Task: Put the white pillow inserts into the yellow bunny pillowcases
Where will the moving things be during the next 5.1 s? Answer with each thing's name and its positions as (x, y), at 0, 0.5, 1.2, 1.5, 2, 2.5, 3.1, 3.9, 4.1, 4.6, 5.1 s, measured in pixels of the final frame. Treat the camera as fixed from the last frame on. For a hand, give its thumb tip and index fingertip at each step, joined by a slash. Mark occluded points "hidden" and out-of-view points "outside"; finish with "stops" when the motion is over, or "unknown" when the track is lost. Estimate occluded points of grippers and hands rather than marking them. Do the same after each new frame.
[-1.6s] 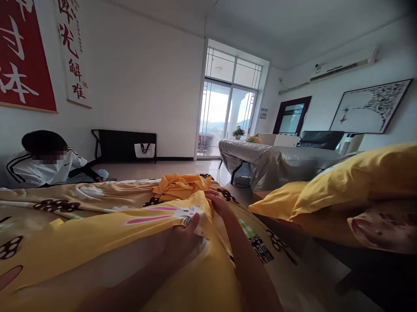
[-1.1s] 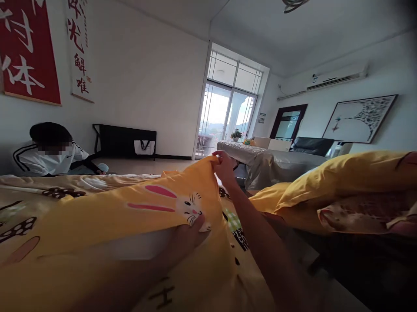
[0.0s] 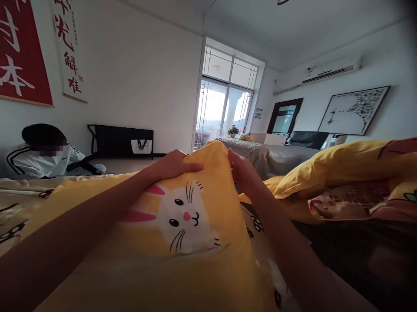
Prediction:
yellow bunny pillowcase: (150, 238) (148, 240) (147, 241) (144, 233) (140, 236) (142, 234) (135, 232) (135, 239) (134, 235) (138, 238) (137, 226)
left hand: (207, 168)/(192, 173) (216, 156)/(196, 167) (229, 148)/(219, 156) (241, 165)/(221, 166) (242, 176)/(216, 176) (250, 182)/(230, 182) (186, 189)/(171, 199) (218, 173)/(204, 180) (212, 170)/(199, 178) (217, 174)/(205, 180) (212, 162)/(205, 169)
right hand: (223, 152)/(220, 157) (220, 154)/(221, 162) (224, 226)/(220, 218) unknown

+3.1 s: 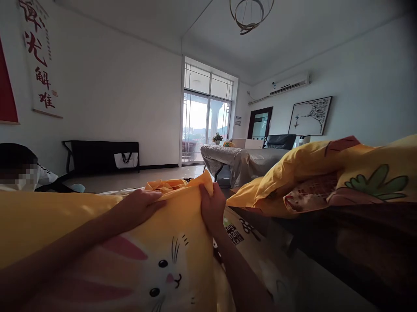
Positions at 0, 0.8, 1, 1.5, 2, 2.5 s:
left hand: (170, 201)/(156, 214) (200, 183)/(187, 191) (195, 180)/(183, 189) (200, 184)/(189, 191) (194, 172)/(188, 180) unknown
right hand: (200, 185)/(205, 194) (196, 211)/(196, 211) (203, 204)/(205, 213) (198, 215)/(199, 215) (200, 243)/(204, 260) (200, 265)/(198, 272)

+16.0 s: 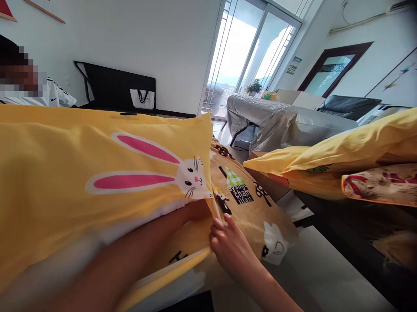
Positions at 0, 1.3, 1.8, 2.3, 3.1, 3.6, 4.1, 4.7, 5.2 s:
yellow bunny pillowcase: (104, 186) (96, 190) (91, 191) (94, 214) (100, 219) (96, 216) (105, 216) (105, 216) (101, 217)
white pillow insert: (108, 236) hidden hidden (139, 187) hidden hidden hidden hidden hidden
right hand: (212, 240)/(211, 244) (212, 244)/(213, 249) (216, 223)/(215, 203) (211, 203)/(209, 209) (222, 214)/(221, 223) (206, 204)/(202, 207) (214, 204)/(212, 210) unknown

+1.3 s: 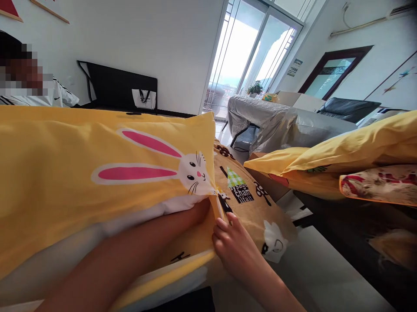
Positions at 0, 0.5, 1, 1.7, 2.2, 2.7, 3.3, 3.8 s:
yellow bunny pillowcase: (104, 186) (101, 187) (103, 209) (107, 214) (104, 211) (111, 212) (111, 212) (107, 213)
right hand: (215, 240)/(216, 245) (219, 219)/(218, 200) (213, 202)/(211, 207) (223, 212)/(222, 221) (209, 202)/(204, 205) (216, 202)/(214, 208) unknown

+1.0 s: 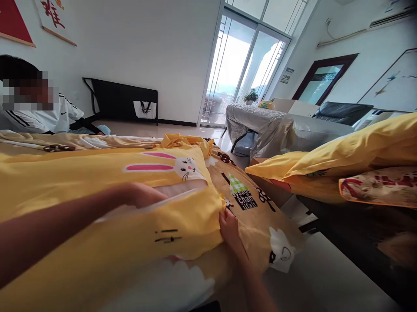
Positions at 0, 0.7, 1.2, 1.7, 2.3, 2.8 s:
left hand: (178, 191)/(166, 194) (139, 186)/(136, 185) (196, 254)/(201, 246) (203, 263)/(199, 261) (224, 257)/(220, 258) (228, 267)/(226, 264)
right hand: (217, 210)/(215, 216) (228, 220)/(227, 229) (213, 210)/(208, 214) (220, 210)/(218, 216) unknown

